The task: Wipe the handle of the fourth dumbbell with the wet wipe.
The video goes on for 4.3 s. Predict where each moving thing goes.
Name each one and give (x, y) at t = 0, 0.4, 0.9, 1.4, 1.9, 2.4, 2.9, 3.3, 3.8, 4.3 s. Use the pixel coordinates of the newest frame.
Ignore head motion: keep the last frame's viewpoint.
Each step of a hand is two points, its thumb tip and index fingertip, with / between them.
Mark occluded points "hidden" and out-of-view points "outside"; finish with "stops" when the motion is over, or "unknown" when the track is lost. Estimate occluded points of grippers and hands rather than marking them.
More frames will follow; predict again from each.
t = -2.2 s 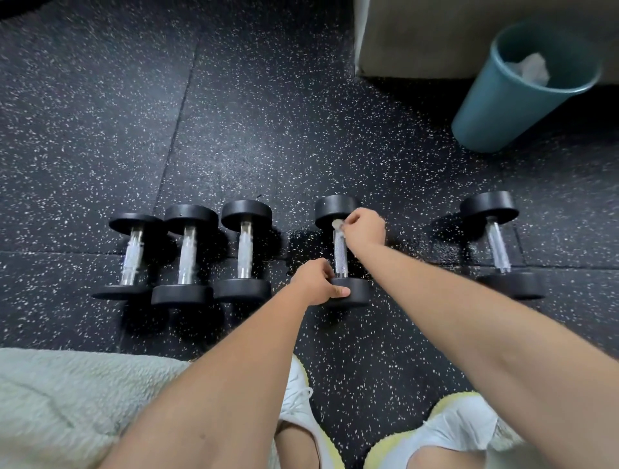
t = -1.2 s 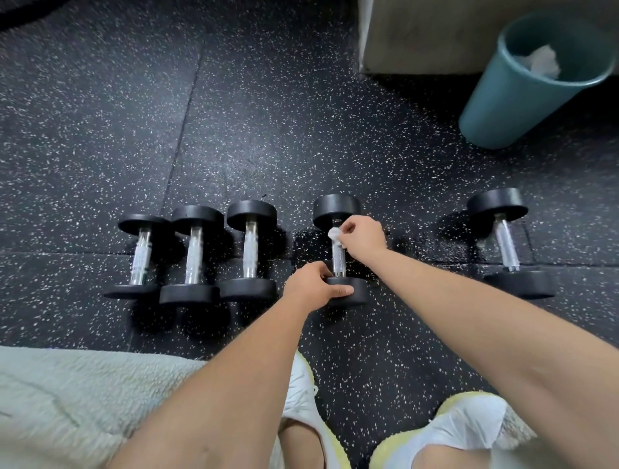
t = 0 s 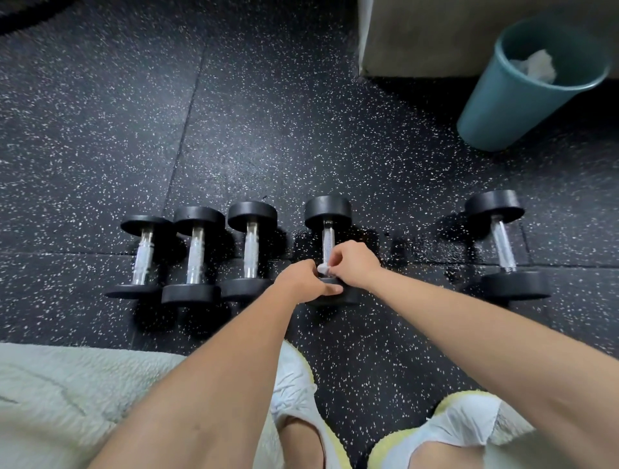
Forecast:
white wet wipe: (323, 268) (323, 224) (328, 225) (331, 242) (321, 262) (320, 246) (313, 238) (318, 229) (319, 251) (312, 260)
black dumbbell with chrome handle: (329, 250) (327, 251) (326, 252) (325, 252) (323, 251) (321, 251) (319, 252) (321, 251) (315, 250) (307, 250)
left hand: (341, 288)/(316, 279) (337, 288)/(312, 280) (335, 288)/(311, 281) (334, 288)/(310, 281) (328, 288)/(305, 283) (322, 287)/(310, 277) (317, 289)/(312, 277) (331, 299)/(317, 278) (311, 309)/(307, 283) (299, 308)/(294, 281)
right hand: (328, 269)/(333, 270) (331, 224)/(329, 226) (331, 223)/(334, 228) (333, 244)/(335, 246) (321, 263)/(331, 263) (327, 249)/(327, 251) (315, 238)/(322, 242) (319, 232)/(326, 236) (322, 252)/(328, 254) (315, 262)/(321, 263)

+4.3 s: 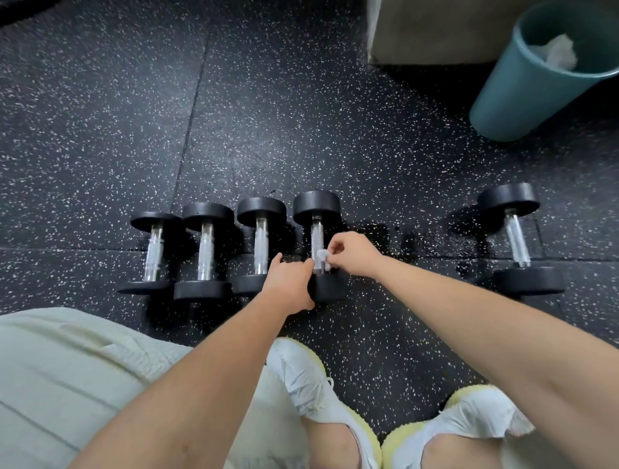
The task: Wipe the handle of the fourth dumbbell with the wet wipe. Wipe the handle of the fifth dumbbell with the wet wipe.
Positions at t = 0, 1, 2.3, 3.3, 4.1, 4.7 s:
white wet wipe: (323, 256) (306, 222) (313, 261) (583, 217) outside outside
black dumbbell with chrome handle: (318, 246) (312, 248) (309, 246) hidden hidden (433, 239)
left hand: (311, 304)/(306, 277) (315, 298)/(300, 280) (308, 303)/(300, 278) (570, 231)/(562, 233) outside outside
right hand: (326, 258)/(332, 258) (308, 221)/(313, 224) (319, 264)/(320, 262) (579, 229)/(582, 231) outside outside

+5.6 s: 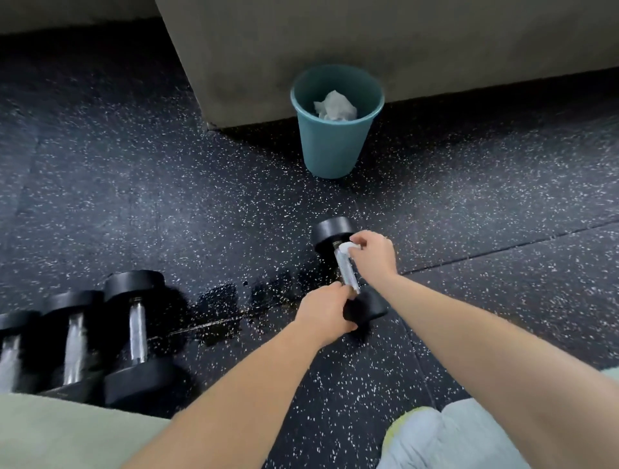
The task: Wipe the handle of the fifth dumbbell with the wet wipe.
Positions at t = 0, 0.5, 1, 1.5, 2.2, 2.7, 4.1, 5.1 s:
white wet wipe: (347, 248) (342, 257) (347, 266) (345, 280) (341, 267) (338, 263) (335, 264) (334, 284)
black dumbbell with chrome handle: (346, 270) (348, 270) (348, 269) (346, 269) (345, 268) (346, 269) (337, 272) (332, 273)
left hand: (358, 325)/(354, 296) (355, 316)/(353, 296) (353, 317)/(352, 296) (353, 322)/(352, 296) (353, 316)/(350, 298) (354, 312)/(348, 296) (339, 307)/(328, 303) (335, 308)/(325, 305)
right hand: (356, 248)/(349, 243) (354, 258)/(346, 261) (357, 264)/(351, 266) (355, 274)/(347, 276) (349, 270)/(347, 271) (349, 263)/(346, 269) (345, 265)/(343, 271) (345, 276)/(342, 283)

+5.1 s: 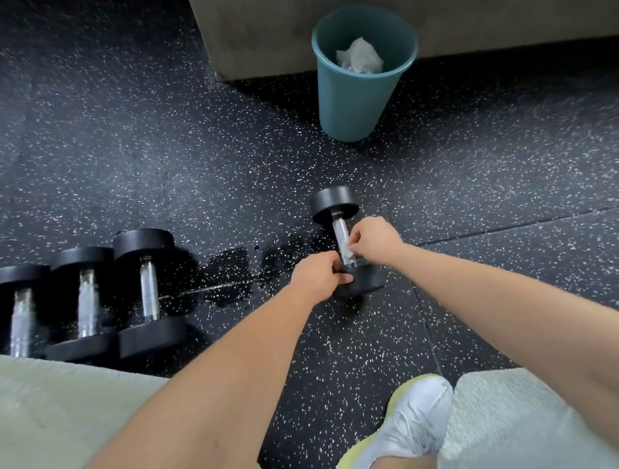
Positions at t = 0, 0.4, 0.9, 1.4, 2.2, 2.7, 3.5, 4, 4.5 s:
white wet wipe: (348, 251) (345, 254) (348, 260) (343, 262) (324, 220) (322, 220) (330, 255) (329, 263) (322, 247)
black dumbbell with chrome handle: (344, 241) (343, 240) (343, 240) (336, 242) (334, 242) (332, 243) (326, 244) (324, 243) (319, 245)
left hand: (349, 275)/(339, 272) (348, 274)/(341, 276) (361, 271)/(343, 275) (353, 275)/(330, 276) (345, 276)/(336, 274) (339, 277)/(333, 271) (345, 278)/(323, 279) (341, 280)/(324, 279) (336, 275)/(316, 280)
right hand: (360, 244)/(356, 250) (355, 246)/(353, 252) (354, 252)/(354, 256) (355, 259)/(352, 262) (335, 219)/(331, 226) (336, 221)/(330, 228) (341, 250)/(336, 254) (342, 261)/(338, 265) (333, 246)/(328, 250)

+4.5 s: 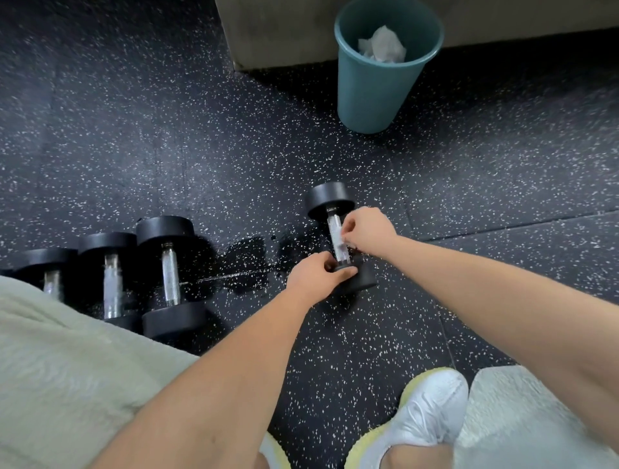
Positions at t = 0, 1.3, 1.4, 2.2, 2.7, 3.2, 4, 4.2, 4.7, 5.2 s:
white wet wipe: (340, 239) (325, 226) (331, 238) (326, 221) (319, 217) (318, 223) (323, 263) (310, 230) (303, 222) (301, 223)
black dumbbell with chrome handle: (339, 237) (333, 239) (335, 238) (336, 240) (331, 241) (327, 243) (320, 243) (319, 246) (311, 247) (308, 249)
left hand: (355, 267)/(334, 271) (352, 297)/(330, 274) (352, 294)/(334, 274) (362, 271)/(338, 279) (351, 273)/(333, 273) (340, 277)/(323, 275) (327, 283)/(315, 274) (328, 282)/(316, 276) (329, 282)/(306, 279) (321, 283)/(307, 279)
right hand: (352, 238)/(347, 242) (337, 227)/(331, 231) (342, 239)/(338, 243) (338, 227)/(333, 229) (333, 223)/(326, 228) (332, 224)/(321, 227) (332, 261)/(327, 264) (324, 231)/(317, 235) (316, 222)/(308, 225) (313, 222)/(305, 225)

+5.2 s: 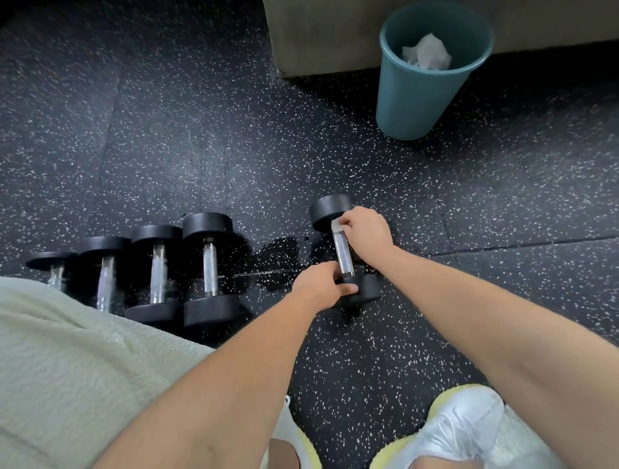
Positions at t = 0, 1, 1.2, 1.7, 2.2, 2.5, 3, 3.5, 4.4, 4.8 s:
white wet wipe: (337, 225) (331, 241) (328, 243) (324, 248) (322, 235) (324, 263) (319, 252) (319, 259) (308, 251) (306, 237)
black dumbbell with chrome handle: (342, 250) (336, 253) (334, 252) (331, 251) (329, 253) (325, 251) (323, 252) (320, 253) (315, 254) (312, 256)
left hand: (354, 286)/(341, 281) (354, 289)/(329, 286) (346, 290)/(326, 282) (342, 291)/(326, 281) (345, 288)/(322, 286) (341, 285)/(318, 285) (332, 286)/(313, 284) (326, 289)/(309, 283) (335, 290)/(307, 290) (326, 292)/(301, 289)
right hand: (349, 225)/(341, 227) (347, 244)/(336, 249) (343, 246)/(333, 247) (337, 249)/(328, 253) (339, 238)/(329, 243) (338, 259)/(327, 263) (332, 250)/(326, 256) (330, 259)/(325, 262) (322, 257)/(313, 261) (320, 241)/(309, 244)

